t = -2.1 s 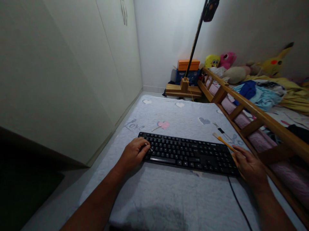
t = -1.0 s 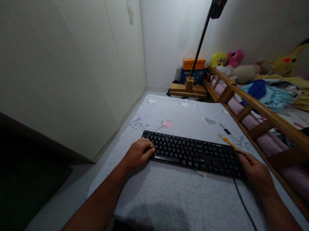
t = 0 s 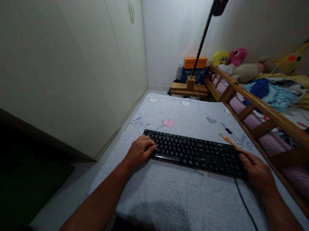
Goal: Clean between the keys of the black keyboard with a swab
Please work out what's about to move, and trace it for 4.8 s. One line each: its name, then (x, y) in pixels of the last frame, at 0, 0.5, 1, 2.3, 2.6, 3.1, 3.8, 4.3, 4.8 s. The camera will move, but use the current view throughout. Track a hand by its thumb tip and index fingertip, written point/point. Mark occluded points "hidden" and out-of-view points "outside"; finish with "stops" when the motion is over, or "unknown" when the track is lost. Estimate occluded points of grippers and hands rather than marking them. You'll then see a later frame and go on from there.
cotton swab: (155, 146) (153, 145) (151, 146) (151, 148) (150, 147) (149, 143) (147, 144) (145, 147) (146, 147)
left hand: (155, 146)/(155, 150) (153, 144)/(153, 149) (151, 144)/(151, 149) (152, 146)/(150, 151) (151, 146)/(149, 151) (150, 143)/(149, 148) (147, 142)/(146, 147) (147, 144)/(145, 148) (146, 146)/(145, 150)

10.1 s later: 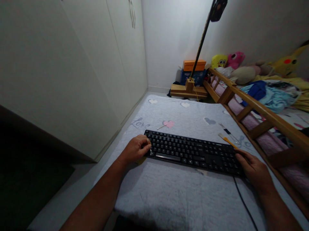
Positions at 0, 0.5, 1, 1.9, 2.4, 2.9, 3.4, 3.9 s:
cotton swab: (150, 148) (147, 142) (145, 141) (140, 139) (145, 140) (145, 142) (139, 139) (139, 140)
left hand: (150, 145)/(149, 149) (147, 142)/(146, 146) (145, 140)/(143, 144) (140, 139)/(139, 143) (146, 141)/(144, 145) (145, 140)/(141, 145) (140, 139)/(138, 143) (139, 139)/(137, 143)

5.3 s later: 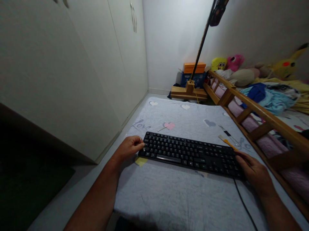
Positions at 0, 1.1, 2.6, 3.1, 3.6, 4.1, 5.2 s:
cotton swab: (143, 147) (142, 145) (146, 144) (141, 141) (142, 141) (146, 142) (141, 142)

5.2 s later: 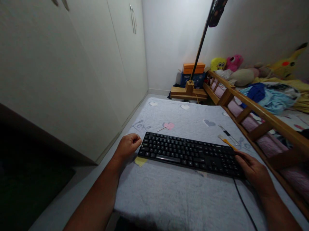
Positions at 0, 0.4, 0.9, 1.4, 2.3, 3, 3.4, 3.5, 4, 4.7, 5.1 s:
cotton swab: (141, 142) (140, 141) (140, 143) (139, 146) (145, 149) (140, 145) (147, 147) (147, 146) (147, 149) (145, 148) (141, 146)
left hand: (141, 141)/(139, 145) (140, 141)/(139, 145) (139, 141)/(138, 145) (140, 144)/(137, 148) (147, 146)/(144, 150) (141, 144)/(139, 148) (148, 145)/(146, 149) (148, 145)/(146, 149) (147, 146)/(145, 150) (145, 146)/(143, 149) (141, 144)/(139, 148)

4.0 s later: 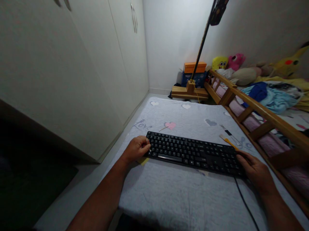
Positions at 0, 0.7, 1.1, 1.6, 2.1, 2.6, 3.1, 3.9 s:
cotton swab: (149, 148) (147, 147) (143, 145) (141, 145) (138, 149) (137, 151) (136, 153) (139, 153)
left hand: (149, 146)/(147, 149) (147, 145)/(145, 148) (143, 144)/(141, 148) (142, 144)/(140, 148) (139, 148)/(138, 151) (138, 149)/(137, 153) (137, 151)/(136, 156) (139, 152)/(138, 157)

